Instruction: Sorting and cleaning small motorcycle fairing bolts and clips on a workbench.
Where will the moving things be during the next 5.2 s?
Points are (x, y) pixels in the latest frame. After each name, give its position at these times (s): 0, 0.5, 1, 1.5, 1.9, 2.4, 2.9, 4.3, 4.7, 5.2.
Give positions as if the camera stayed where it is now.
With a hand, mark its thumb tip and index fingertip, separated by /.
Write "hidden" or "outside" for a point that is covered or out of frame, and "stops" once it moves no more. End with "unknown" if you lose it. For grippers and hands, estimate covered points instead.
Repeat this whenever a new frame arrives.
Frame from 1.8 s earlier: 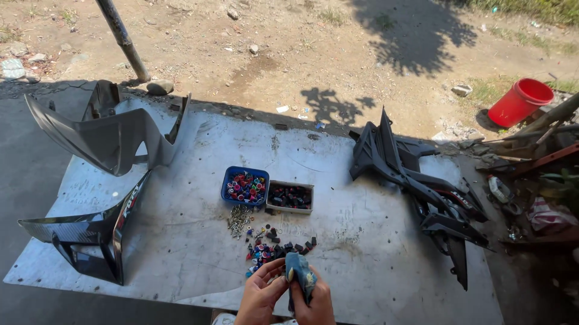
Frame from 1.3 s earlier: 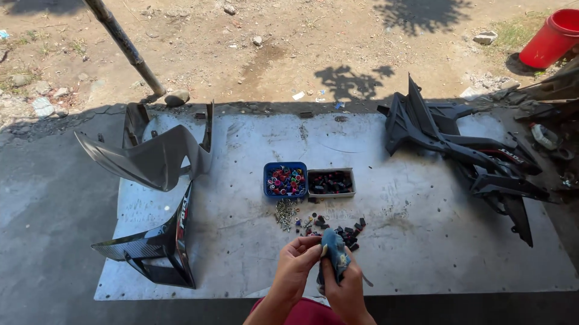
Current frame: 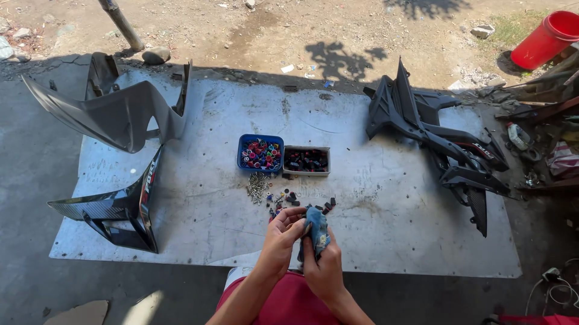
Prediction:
blue cleaning rag: (316, 230) (336, 230) (326, 226) (299, 216) (284, 221) (304, 222) (329, 225) (295, 263) (289, 257) (305, 238)
small black plastic clip: (305, 225) (323, 227) (312, 224) (288, 213) (275, 214) (294, 212) (317, 218) hidden hidden hidden
left hand: (304, 223)/(306, 210) (320, 232)/(318, 221) (307, 228)/(309, 219) (285, 212)/(288, 208) (271, 211)/(278, 204) (289, 208)/(282, 213) (315, 210)/(327, 203) (273, 222)/(274, 212) (288, 216)/(292, 210) (287, 226)/(290, 225)
right hand: (306, 241)/(302, 234) (329, 239)/(324, 232) (319, 236)/(314, 226) (287, 225)/(286, 212) (273, 229)/(271, 215) (295, 233)/(295, 221) (326, 240)/(320, 226) (294, 262)/(290, 268) (287, 255)/(283, 261) (300, 246)/(297, 236)

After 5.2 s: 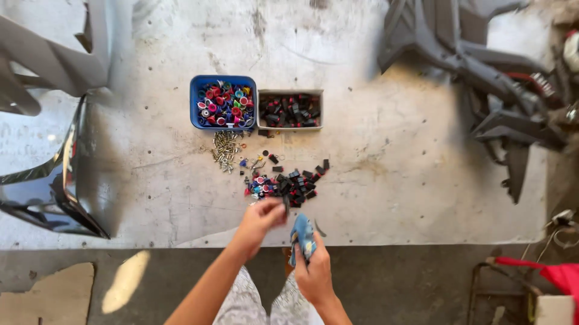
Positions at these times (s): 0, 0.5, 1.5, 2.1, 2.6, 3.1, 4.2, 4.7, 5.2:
blue cleaning rag: (303, 237) (328, 266) (284, 254) (337, 248) (320, 261) (336, 276) (250, 300) (298, 305) (338, 243)
small black and red clip: (285, 205) (318, 279) (259, 277) (327, 284) (308, 264) outside outside outside (293, 231)
left hand: (281, 210)/(285, 206) (310, 266)/(313, 256) (268, 238)/(278, 236) (313, 242)/(321, 239) (291, 220)/(303, 214) (303, 262)/(309, 245) (226, 290)/(241, 269) (270, 296)/(291, 279) (290, 212)/(292, 202)
right hand: (297, 248)/(294, 234) (323, 281)/(317, 267) (277, 274)/(270, 254) (331, 269)/(324, 250) (325, 282)/(313, 273) (332, 303)/(318, 287) (237, 321)/(229, 303) (284, 306)/(282, 318) (337, 258)/(331, 251)

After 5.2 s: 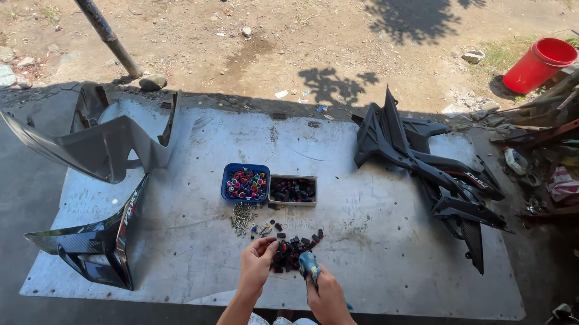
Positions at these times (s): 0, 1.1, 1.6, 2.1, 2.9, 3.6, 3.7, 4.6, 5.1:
blue cleaning rag: (309, 267) (283, 298) (287, 286) (292, 270) (312, 274) (271, 264) (257, 269) (268, 275) (320, 282)
small black and red clip: (278, 227) (281, 228) (281, 244) (281, 270) (298, 267) (260, 254) (249, 252) (254, 272) (306, 277)
left hand: (276, 245)/(278, 240) (274, 230)/(277, 226) (275, 244)/(277, 243) (277, 273)/(281, 274) (295, 263)/(301, 259) (260, 249)/(269, 248) (253, 249)/(263, 247) (253, 267)/(269, 249) (304, 267)/(313, 263)
right hand: (309, 279)/(305, 275) (279, 303)/(279, 303) unknown

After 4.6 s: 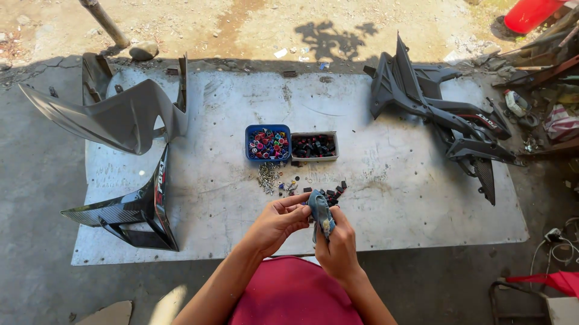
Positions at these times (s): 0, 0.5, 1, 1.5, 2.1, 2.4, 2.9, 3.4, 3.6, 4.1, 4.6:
blue cleaning rag: (320, 213) (362, 215) (362, 217) (334, 212) (314, 224) (308, 225) (328, 217) (368, 214) (371, 213) (366, 216) (319, 223)
small black and red clip: (309, 210) (347, 213) (345, 207) (319, 205) (303, 218) (298, 218) (316, 208) (349, 209) (356, 216) (350, 220) (305, 211)
left hand: (305, 209)/(314, 195) (346, 207)/(351, 205) (346, 205)/(348, 197) (315, 194)/(324, 208) (300, 217)/(308, 202) (296, 216)/(305, 208) (313, 208)/(315, 192) (347, 208)/(350, 195) (354, 214)/(354, 206) (343, 211)/(342, 216) (304, 202)/(305, 219)
right hand: (318, 227)/(314, 224) (362, 227)/(356, 221) (364, 230)/(360, 227) (331, 225)/(324, 220) (304, 232)/(304, 222) (300, 234)/(297, 227) (321, 229)/(316, 220) (362, 222)/(356, 218) (365, 222)/(360, 217) (361, 227)/(357, 224) (314, 231)/(309, 225)

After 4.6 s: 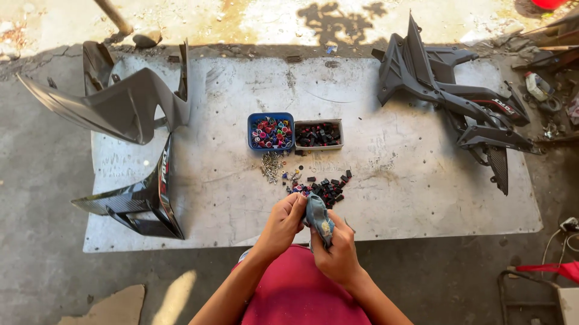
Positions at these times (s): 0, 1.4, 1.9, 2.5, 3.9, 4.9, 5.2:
blue cleaning rag: (318, 219) (347, 216) (344, 222) (329, 207) (367, 207) (333, 211) (320, 212)
small black and red clip: (305, 206) (294, 161) hidden hidden hidden hidden hidden
small black and red clip: (311, 179) (311, 179) (309, 179) (318, 205) (364, 196) (318, 178) (284, 180)
left hand: (304, 197)/(305, 214) (294, 161)/(294, 162) (301, 191)/(304, 185) (317, 205)/(322, 206) (350, 192)/(359, 184) (309, 184)/(318, 171) (285, 183)/(295, 179)
right hand: (314, 228)/(308, 221) (343, 221)/(340, 222) (341, 227)/(338, 230) (325, 216)/(323, 209) (365, 217)/(361, 210) (332, 221)/(325, 217) (314, 220)/(311, 202)

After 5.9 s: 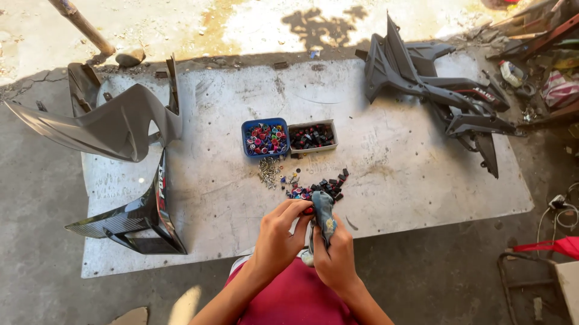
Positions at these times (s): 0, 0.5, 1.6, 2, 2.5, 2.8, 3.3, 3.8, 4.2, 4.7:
blue cleaning rag: (323, 217) (368, 198) (348, 202) (313, 210) (299, 215) (322, 205) (366, 191) (369, 197) (355, 193) (320, 202)
small black and red clip: (308, 210) (356, 197) (331, 201) (300, 202) (289, 204) (308, 201) (350, 195) (348, 195) (338, 195) (307, 198)
left hand: (308, 218)/(313, 204) (351, 202)/(360, 190) (331, 200)/(328, 182) (294, 201)/(298, 196) (289, 200)/(297, 198) (303, 202)/(309, 195) (349, 195)/(348, 183) (352, 198)/(339, 183) (343, 204)/(333, 179) (304, 199)/(303, 180)
right hand: (316, 228)/(310, 219) (359, 209)/(357, 206) (342, 211)/(338, 206) (306, 219)/(301, 214) (292, 224)/(287, 217) (317, 214)/(313, 211) (353, 203)/(356, 193) (360, 208)/(359, 201) (347, 208)/(344, 204) (306, 205)/(310, 198)

